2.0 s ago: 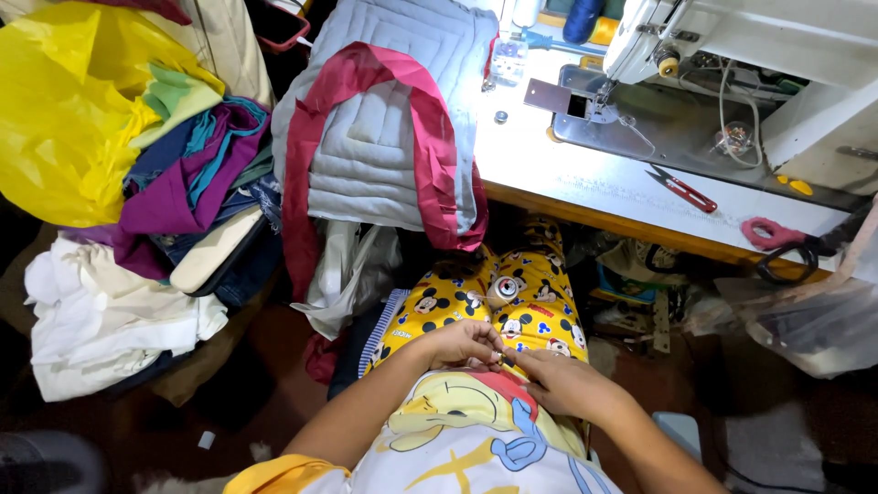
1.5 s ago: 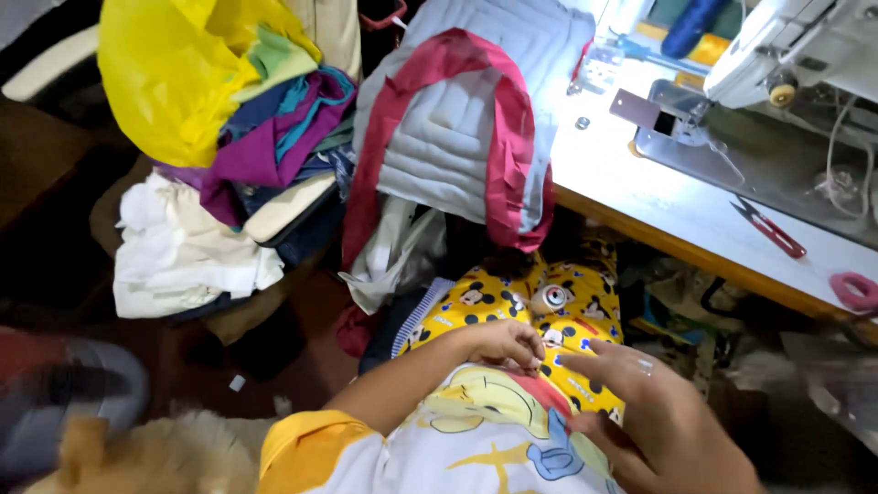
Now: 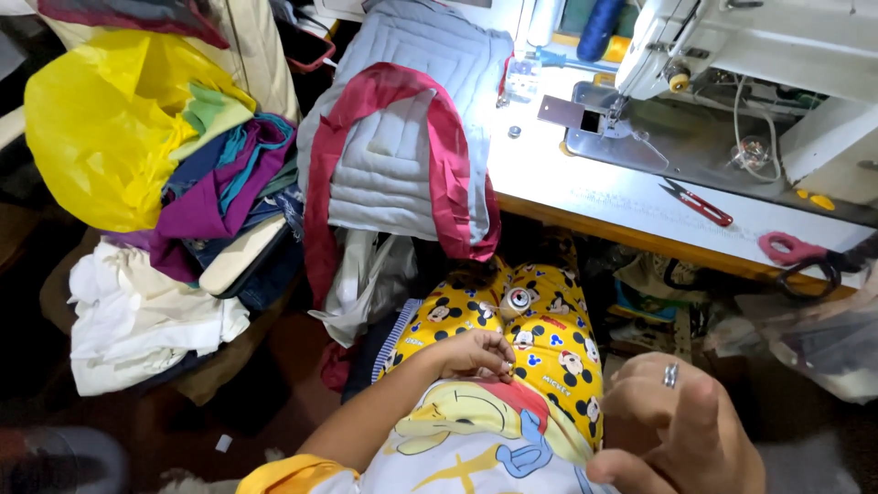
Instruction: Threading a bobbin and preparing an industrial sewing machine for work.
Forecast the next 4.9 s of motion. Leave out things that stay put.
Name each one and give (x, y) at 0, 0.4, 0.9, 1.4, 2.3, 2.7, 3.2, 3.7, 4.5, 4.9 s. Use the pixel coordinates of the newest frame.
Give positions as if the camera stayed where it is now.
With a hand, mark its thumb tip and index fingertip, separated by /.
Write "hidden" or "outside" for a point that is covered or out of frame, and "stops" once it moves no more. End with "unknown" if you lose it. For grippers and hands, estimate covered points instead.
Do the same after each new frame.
right hand: (596, 475)/(703, 387) (578, 414)/(601, 323) (568, 405)/(595, 303) (573, 434)/(605, 275) (540, 277)/(573, 214) (541, 278)/(574, 213) (545, 277)/(576, 213) (541, 306)/(611, 223) (555, 262)/(584, 203) (554, 262)/(582, 202)

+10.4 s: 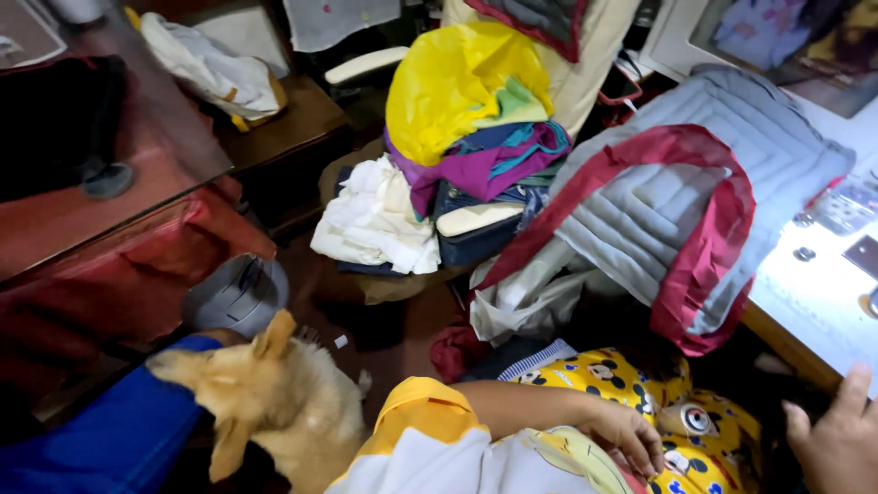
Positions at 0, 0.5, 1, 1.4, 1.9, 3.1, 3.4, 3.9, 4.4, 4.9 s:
small metal bobbin: hidden (687, 445) (722, 372) (721, 329) (736, 364) (712, 371) (727, 403) (714, 369) (731, 441) (718, 380)
left hand: (651, 473)/(665, 472) (683, 446)/(699, 439) (706, 387)/(723, 366) (707, 341)/(718, 321) (715, 379)/(741, 367) (694, 380)/(718, 362) (701, 419)/(727, 406) (684, 386)/(712, 367) (692, 436)/(728, 432) (689, 400)/(716, 387)
right hand: (786, 403)/(866, 360) (787, 381)/(821, 355) (706, 448)/(693, 384) (708, 410)/(692, 385) (709, 409)/(706, 406) (704, 440)/(691, 439) (735, 420)/(721, 423) (703, 440)/(695, 443) (777, 433)/(749, 426) (714, 458)/(711, 457)

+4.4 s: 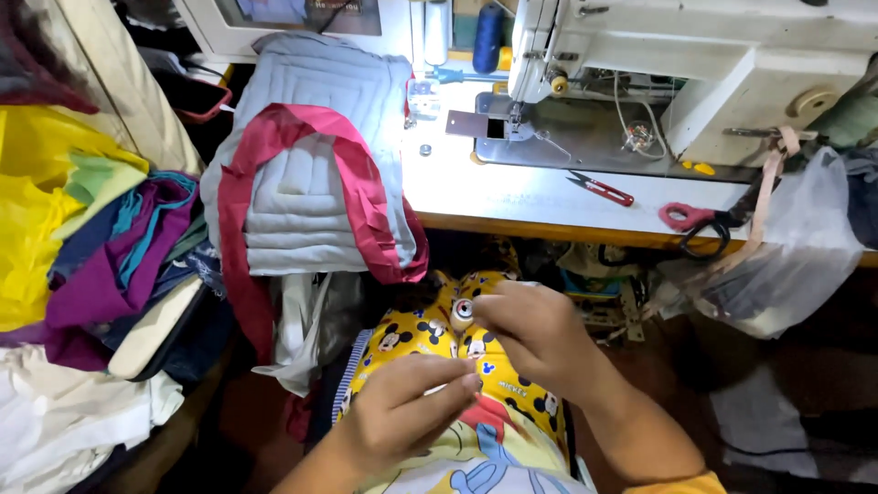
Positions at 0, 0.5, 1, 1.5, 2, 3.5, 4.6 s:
small metal bobbin: (476, 373) (437, 335) (480, 382) (438, 335) (472, 370) (468, 363) (429, 339)
left hand: (457, 392)/(467, 373) (435, 367)/(438, 346) (464, 398)/(471, 379) (436, 367)/(442, 348) (462, 389)/(467, 371) (459, 383)/(462, 366) (424, 361)/(426, 336)
right hand: (498, 331)/(482, 342) (480, 390)/(479, 391) (486, 341)/(484, 352) (474, 393)/(479, 394) (480, 341)/(471, 347) (474, 338)/(477, 348) (485, 397)/(474, 396)

